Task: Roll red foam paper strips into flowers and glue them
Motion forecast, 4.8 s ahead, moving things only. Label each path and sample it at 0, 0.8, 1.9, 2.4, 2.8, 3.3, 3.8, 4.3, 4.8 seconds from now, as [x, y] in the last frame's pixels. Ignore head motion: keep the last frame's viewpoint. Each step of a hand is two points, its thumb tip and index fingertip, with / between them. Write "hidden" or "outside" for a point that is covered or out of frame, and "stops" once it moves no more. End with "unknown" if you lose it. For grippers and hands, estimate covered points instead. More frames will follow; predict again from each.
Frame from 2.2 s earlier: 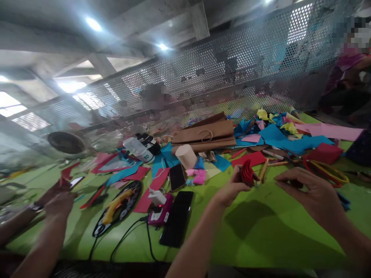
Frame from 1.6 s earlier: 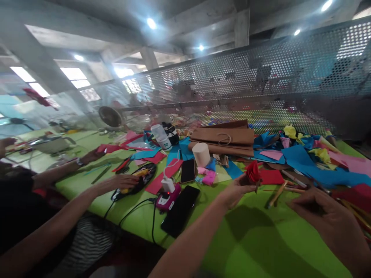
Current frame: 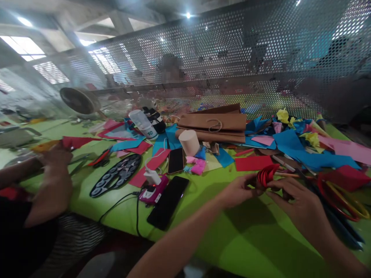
red foam flower with brown wrap: [264, 178] [268, 180] [268, 179] [256, 173] [247, 168] [245, 164] [242, 158] [243, 159] [247, 161]
left hand: [270, 195]/[269, 181] [272, 197]/[272, 186] [268, 194]/[269, 181] [262, 188]/[257, 171] [254, 180]/[248, 166] [251, 178]/[247, 167] [249, 172]/[246, 167] [252, 175]/[247, 169] [255, 179]/[251, 172]
right hand: [270, 191]/[267, 187] [269, 191]/[269, 192] [269, 190]/[270, 188] [284, 187]/[282, 183] [284, 188]/[282, 183] [277, 193]/[278, 192] [284, 189]/[279, 185] [280, 192]/[285, 196] [283, 187]/[278, 183]

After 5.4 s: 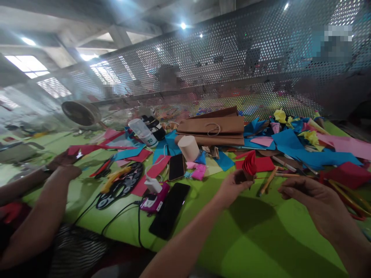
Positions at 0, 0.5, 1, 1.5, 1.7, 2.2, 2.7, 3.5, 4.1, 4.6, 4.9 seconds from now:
red foam flower with brown wrap: [249, 166] [252, 169] [257, 175] [267, 183] [265, 182] [265, 182] [249, 166] [247, 171] [251, 174] [249, 178] [242, 172]
left hand: [258, 183]/[254, 176] [260, 187]/[256, 179] [264, 193]/[260, 182] [268, 202]/[267, 188] [269, 201]/[266, 186] [268, 200]/[265, 184] [258, 184]/[256, 179] [253, 186]/[250, 174] [255, 189]/[249, 171] [250, 190]/[246, 171] [244, 181]/[240, 166]
right hand: [284, 189]/[284, 186] [283, 190]/[285, 186] [278, 187]/[280, 188] [274, 190]/[273, 183] [278, 188]/[275, 184] [279, 186]/[277, 185] [287, 183]/[286, 176] [285, 184]/[285, 181] [285, 185]/[286, 181] [289, 184]/[290, 178] [288, 184]/[289, 179]

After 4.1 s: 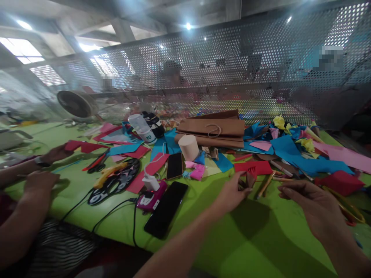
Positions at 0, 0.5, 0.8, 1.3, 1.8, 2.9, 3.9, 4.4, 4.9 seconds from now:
red foam flower with brown wrap: [250, 177] [247, 180] [241, 175] [242, 175] [242, 175] [242, 175] [241, 167] [240, 162] [242, 166]
left hand: [252, 191]/[248, 174] [248, 192]/[245, 173] [243, 183]/[239, 168] [272, 198]/[267, 199] [260, 191]/[255, 199] unknown
right hand: [283, 189]/[283, 185] [287, 188]/[287, 182] [286, 188]/[286, 183] [269, 201]/[263, 195] [262, 211]/[253, 188] [287, 188]/[288, 206] [274, 210]/[267, 191] [264, 213]/[258, 194] [277, 273]/[259, 226]

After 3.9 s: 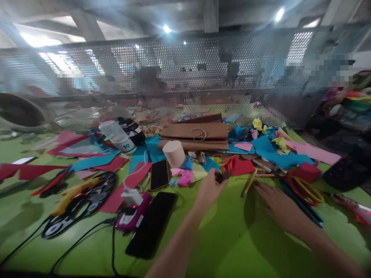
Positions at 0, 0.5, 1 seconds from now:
left hand: [226, 180]/[220, 179] [231, 177]/[226, 172] [231, 181]/[226, 176]
right hand: [259, 204]/[252, 188] [251, 208]/[245, 192] [265, 262]/[247, 221]

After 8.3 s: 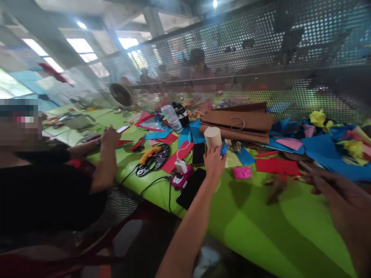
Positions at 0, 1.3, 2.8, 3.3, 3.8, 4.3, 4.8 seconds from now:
small blue plastic packet: [224, 150] [271, 167] [280, 180] [283, 186] stops
left hand: [225, 155]/[224, 148] [269, 174]/[268, 166] [285, 184]/[287, 182] [282, 188]/[284, 194] [285, 183]/[287, 193] [285, 186]/[281, 194] [285, 185]/[278, 194]

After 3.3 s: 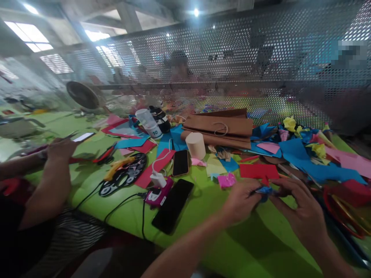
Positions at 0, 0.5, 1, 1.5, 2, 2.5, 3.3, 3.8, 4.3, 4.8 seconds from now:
left hand: [263, 194]/[265, 200] [265, 190]/[268, 198] [266, 192]/[263, 200] [266, 191]/[260, 200] [261, 195]/[260, 199] [264, 195]/[264, 198] [261, 193]/[259, 197] [259, 187]/[258, 184] [264, 187]/[262, 187] [262, 184]/[262, 191]
right hand: [272, 194]/[271, 185] [270, 194]/[269, 191] [269, 196]/[268, 189] [269, 195]/[267, 191] [268, 195]/[267, 190] [271, 193]/[267, 190] [279, 189]/[277, 184] [290, 186]/[290, 191] [271, 189]/[272, 188] [273, 190]/[274, 187]

